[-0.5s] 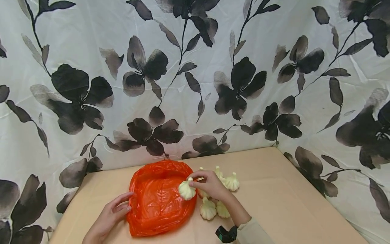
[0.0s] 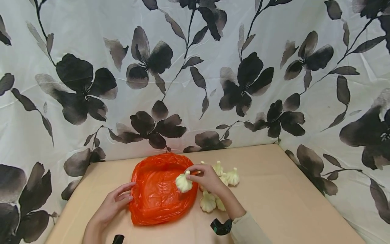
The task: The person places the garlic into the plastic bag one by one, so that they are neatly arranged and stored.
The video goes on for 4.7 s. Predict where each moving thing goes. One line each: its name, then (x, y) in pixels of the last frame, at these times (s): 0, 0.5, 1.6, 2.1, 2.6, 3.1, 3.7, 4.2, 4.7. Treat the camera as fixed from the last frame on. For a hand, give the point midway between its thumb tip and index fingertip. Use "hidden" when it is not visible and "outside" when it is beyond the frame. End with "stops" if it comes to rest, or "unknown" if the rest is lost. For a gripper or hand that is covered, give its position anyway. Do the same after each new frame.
white garlic bulb: (184, 183) (179, 184) (162, 188) (157, 191) (152, 194) (150, 199) stops
right hand: (184, 177) (179, 178) (160, 181) (155, 184) (147, 190) (143, 196) (142, 198) (142, 196) (147, 191)

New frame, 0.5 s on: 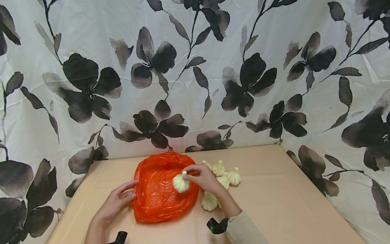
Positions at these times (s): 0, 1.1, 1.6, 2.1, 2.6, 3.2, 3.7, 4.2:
white garlic bulb: (181, 183) (164, 187) (159, 189) (154, 193) (152, 197) stops
right hand: (181, 177) (163, 179) (157, 181) (150, 188) (145, 194) (144, 196) (145, 194) (149, 189)

